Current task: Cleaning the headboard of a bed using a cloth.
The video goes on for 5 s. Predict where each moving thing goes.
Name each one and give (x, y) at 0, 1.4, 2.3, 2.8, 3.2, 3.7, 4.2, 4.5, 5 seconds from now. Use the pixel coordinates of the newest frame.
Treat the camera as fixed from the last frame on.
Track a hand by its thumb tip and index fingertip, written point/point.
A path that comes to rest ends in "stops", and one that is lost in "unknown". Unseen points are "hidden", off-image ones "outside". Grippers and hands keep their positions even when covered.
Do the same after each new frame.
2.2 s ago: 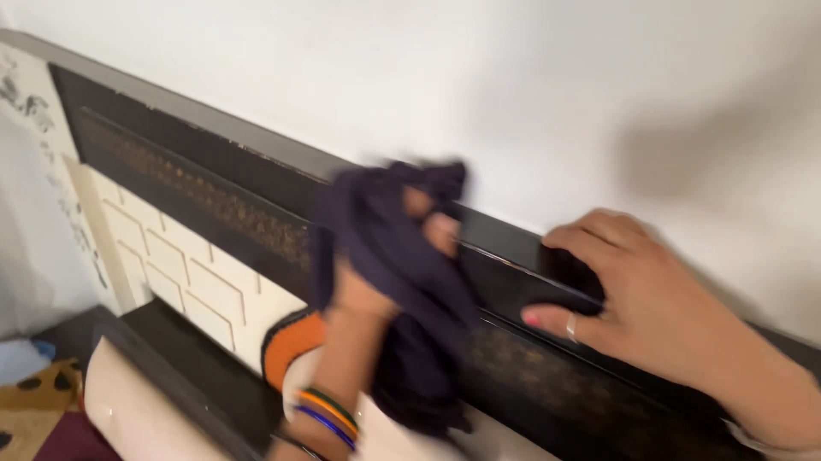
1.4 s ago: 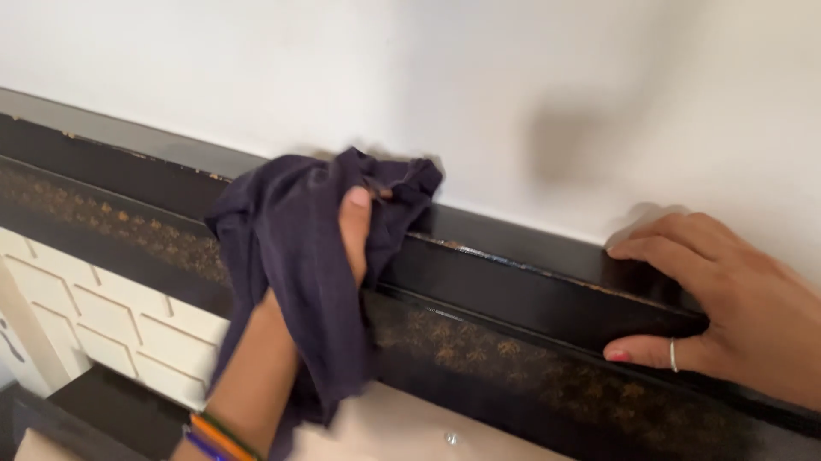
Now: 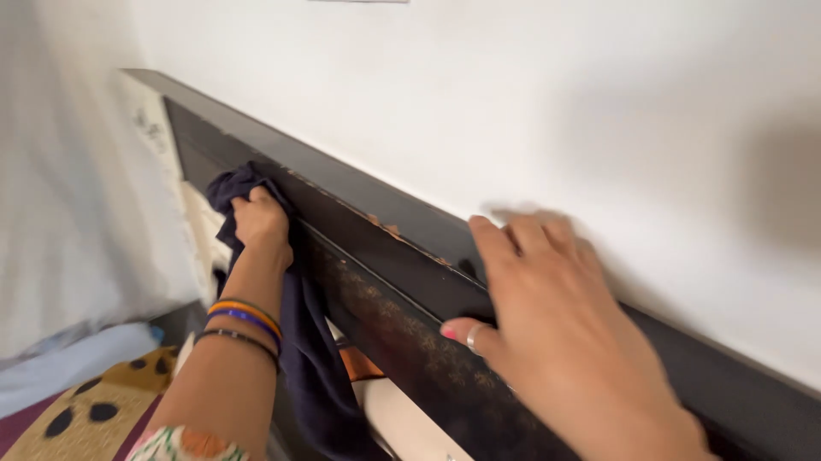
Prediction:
dark purple cloth: (293, 314) (339, 365) (368, 323) (384, 316) (401, 322) (440, 338) (381, 277) (366, 267) (319, 223)
left hand: (255, 189)/(243, 198) (387, 362)/(390, 346) (417, 324)/(413, 309) (408, 348)/(404, 323) unknown
right hand: (450, 335)/(492, 226) (444, 278)/(459, 260) (418, 236)/(441, 186) (443, 265)/(465, 211) (458, 308)/(491, 252) (494, 343)/(528, 291) (507, 379)/(551, 324) (467, 340)/(502, 284) (408, 277)/(434, 229)

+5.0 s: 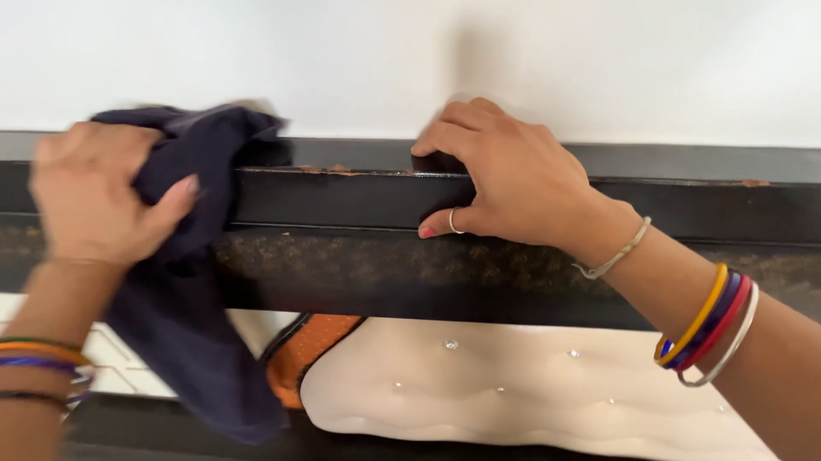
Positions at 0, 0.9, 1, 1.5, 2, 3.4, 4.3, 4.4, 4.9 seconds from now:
dark purple cloth: (192, 250) (185, 265) (178, 274) (259, 269) (218, 270) (342, 275) (416, 298) (358, 286) (223, 260)
left hand: (197, 178)/(153, 154) (215, 220)/(143, 142) (216, 230)/(142, 150) (314, 260)/(271, 177) (254, 240)/(210, 165) (356, 225)/(308, 122) (352, 159)/(233, 174) (291, 143)/(167, 154) (170, 128)/(61, 129)
right hand: (424, 233)/(427, 156) (419, 227)/(430, 157) (416, 234)/(429, 161) (415, 259)/(430, 178) (414, 248)/(429, 172) (582, 231)/(570, 129) (628, 225)/(542, 119) (611, 212)/(544, 107) (622, 217)/(567, 98)

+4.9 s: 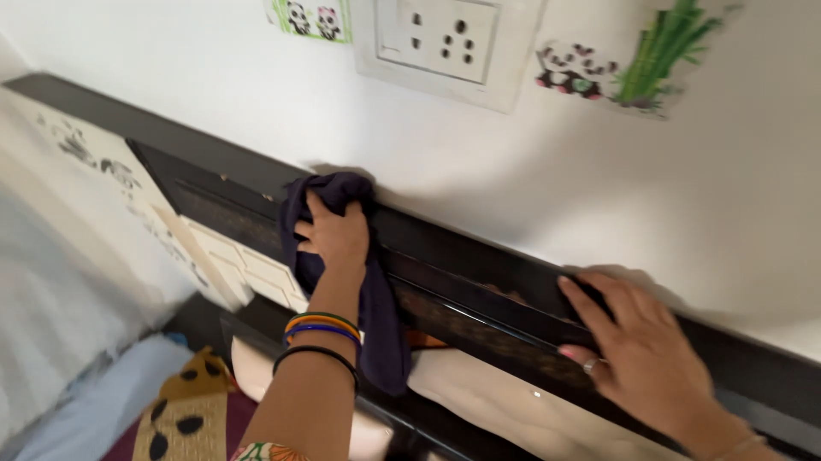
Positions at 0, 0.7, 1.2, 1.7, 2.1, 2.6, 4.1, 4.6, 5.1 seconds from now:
dark purple cloth: (366, 275) (351, 269) (352, 250) (366, 245) (442, 258) (370, 229) (220, 149) (117, 130) (164, 143)
left hand: (356, 202)/(308, 189) (347, 195)/(300, 180) (350, 199)/(310, 177) (351, 152)/(313, 155) (434, 268)/(457, 191) (347, 240)/(367, 185) (200, 172)/(218, 120) (109, 140)/(116, 86) (176, 169)/(169, 107)
right hand: (569, 350)/(566, 274) (551, 348)/(557, 281) (568, 348)/(575, 281) (578, 341)/(588, 280) (574, 330)/(582, 264) (423, 244)/(454, 198) (245, 183)/(257, 132) (229, 175)/(239, 133) (233, 179)/(240, 137)

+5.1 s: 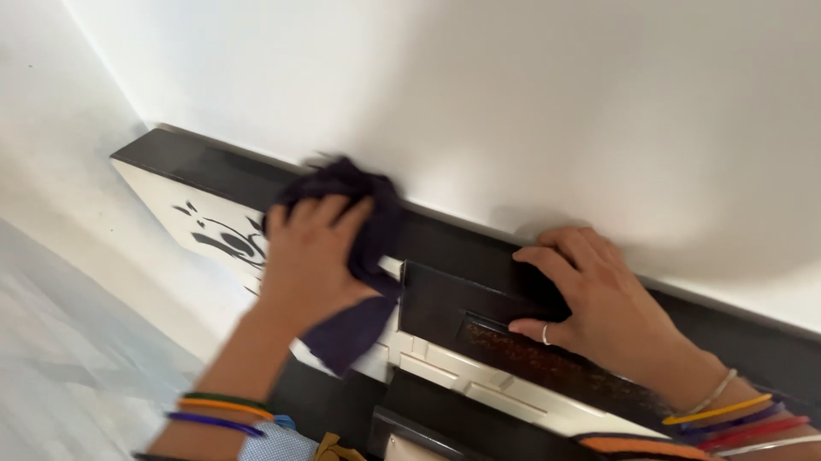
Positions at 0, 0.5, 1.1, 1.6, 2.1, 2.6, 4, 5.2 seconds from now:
dark purple cloth: (366, 256) (316, 262) (220, 238) (157, 197) (180, 221) (165, 209) (395, 266) (334, 252)
left hand: (385, 294)/(368, 199) (316, 266)/(315, 168) (203, 251)/(194, 163) (133, 220)/(126, 154) (161, 244)/(145, 162) (150, 241)/(131, 170) (367, 281)/(390, 207) (299, 256)/(324, 184)
right hand: (518, 328)/(518, 255) (547, 330)/(555, 256) (529, 325)/(534, 253) (547, 341)/(550, 263) (532, 345)/(533, 268) (537, 346)/(535, 268) (528, 332)/(534, 253) (576, 356)/(583, 269)

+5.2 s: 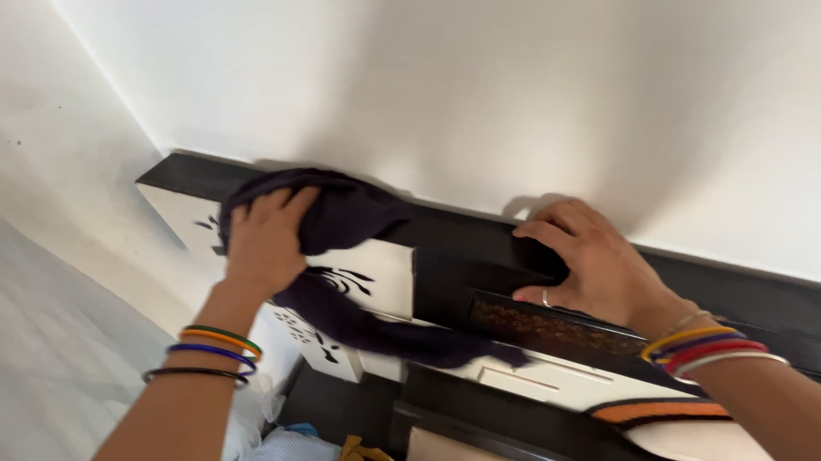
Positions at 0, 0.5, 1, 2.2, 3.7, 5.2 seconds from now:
dark purple cloth: (327, 243) (289, 220) (337, 254) (344, 229) (472, 283) (782, 268)
left hand: (298, 249)/(314, 188) (288, 252)/(279, 193) (301, 265)/(316, 207) (342, 255)/(328, 198) (539, 295)/(555, 246) (745, 273)/(800, 182)
right hand: (519, 299)/(519, 232) (498, 298)/(502, 235) (487, 298)/(493, 236) (452, 270)/(463, 209) (674, 336)/(679, 271) outside

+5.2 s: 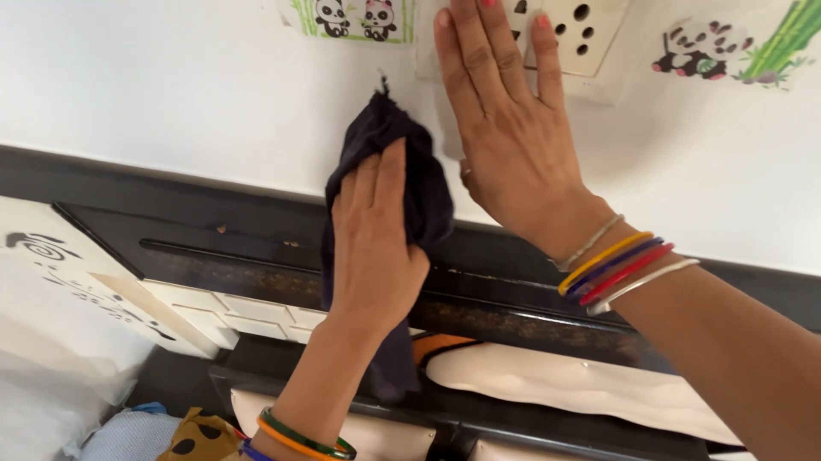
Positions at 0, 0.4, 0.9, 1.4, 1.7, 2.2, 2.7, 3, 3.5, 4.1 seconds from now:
dark purple cloth: (413, 218) (422, 242) (505, 102) (449, 106) (569, 57) (633, 63) (623, 52) (620, 137) (587, 170) (567, 185)
left hand: (401, 226)/(395, 135) (474, 132)/(467, 11) (621, 111)/(673, 16) (564, 104)/outside (585, 127)/(640, 18) (633, 144)/(711, 72) (669, 121)/(705, 69) (642, 171)/(669, 143) (583, 192)/(584, 190) (545, 195)/(541, 200)
right hand: (483, 135)/(446, 16) (487, 243)/(496, 141) (504, 314)/(491, 273) (506, 308)/(496, 248) (517, 312)/(518, 255) (524, 312)/(523, 259) (534, 308)/(531, 256) (532, 315)/(530, 260) (537, 324)/(532, 272) (530, 310)/(527, 260)

